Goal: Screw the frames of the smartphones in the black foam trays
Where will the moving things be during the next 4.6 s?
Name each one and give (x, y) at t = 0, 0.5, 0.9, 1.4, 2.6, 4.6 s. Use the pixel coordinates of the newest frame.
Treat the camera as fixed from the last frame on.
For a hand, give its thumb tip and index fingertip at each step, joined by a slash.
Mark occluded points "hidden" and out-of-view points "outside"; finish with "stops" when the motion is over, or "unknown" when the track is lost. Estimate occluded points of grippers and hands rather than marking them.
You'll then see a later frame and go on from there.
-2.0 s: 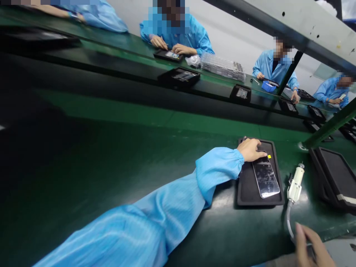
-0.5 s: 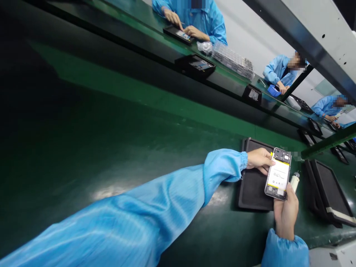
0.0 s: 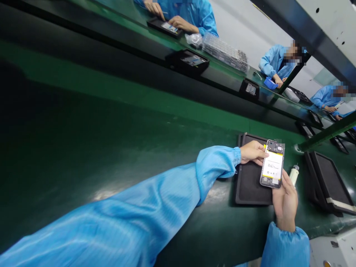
smartphone with open back: (273, 164) (272, 163) (263, 164) (260, 165) (260, 165) (240, 155)
white electric screwdriver: (294, 176) (294, 176) (294, 176) (289, 186) (299, 166) (288, 178)
left hand: (273, 158)/(272, 157) (276, 159)/(271, 157) (261, 158)/(258, 160) (249, 212)/(256, 184) (249, 206)/(257, 184) (249, 155)/(250, 138)
right hand: (283, 175)/(280, 167) (279, 179)/(283, 169) (301, 187)/(303, 176) (290, 176)/(284, 173) (274, 163)/(280, 161) unknown

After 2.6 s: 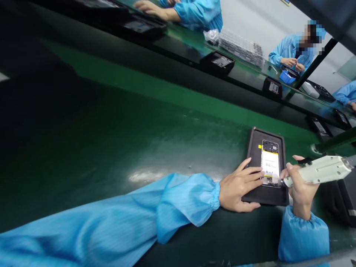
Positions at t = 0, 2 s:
smartphone with open back: (271, 163) (251, 151)
white electric screwdriver: (320, 171) (303, 181)
left hand: (257, 206)/(267, 184) (260, 152)/(263, 134)

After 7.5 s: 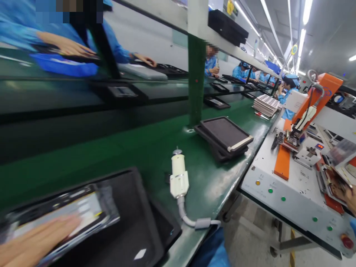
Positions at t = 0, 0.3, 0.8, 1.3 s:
smartphone in clear plastic sleeve: (41, 224) outside hidden (177, 218)
smartphone with open back: (335, 183) (296, 197) outside outside

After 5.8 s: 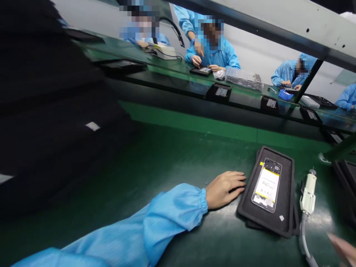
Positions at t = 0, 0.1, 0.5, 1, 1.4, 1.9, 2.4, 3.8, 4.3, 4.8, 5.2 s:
black foam tray with white sticker: (269, 191) (269, 191) (268, 191) (270, 189) (267, 185) (267, 185) (269, 188) hidden hidden (193, 184) (230, 190)
smartphone with open back: (267, 185) (267, 185) (267, 185) (267, 185) (268, 179) (276, 176) (276, 182) hidden hidden (188, 180) (224, 183)

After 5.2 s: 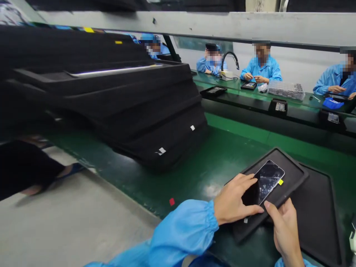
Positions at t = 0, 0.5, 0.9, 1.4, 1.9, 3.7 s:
smartphone with open back: (264, 183) (240, 169) (242, 169) (244, 170) (255, 170) hidden
left hand: (259, 211)/(257, 180) (236, 163)/(241, 167) (236, 163)/(245, 165) (238, 165)/(245, 169) (254, 177)/(259, 174) (131, 58)/(119, 76)

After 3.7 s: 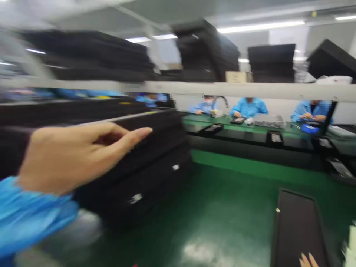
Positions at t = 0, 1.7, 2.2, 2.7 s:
smartphone in clear plastic sleeve: hidden hidden (316, 226) (314, 211)

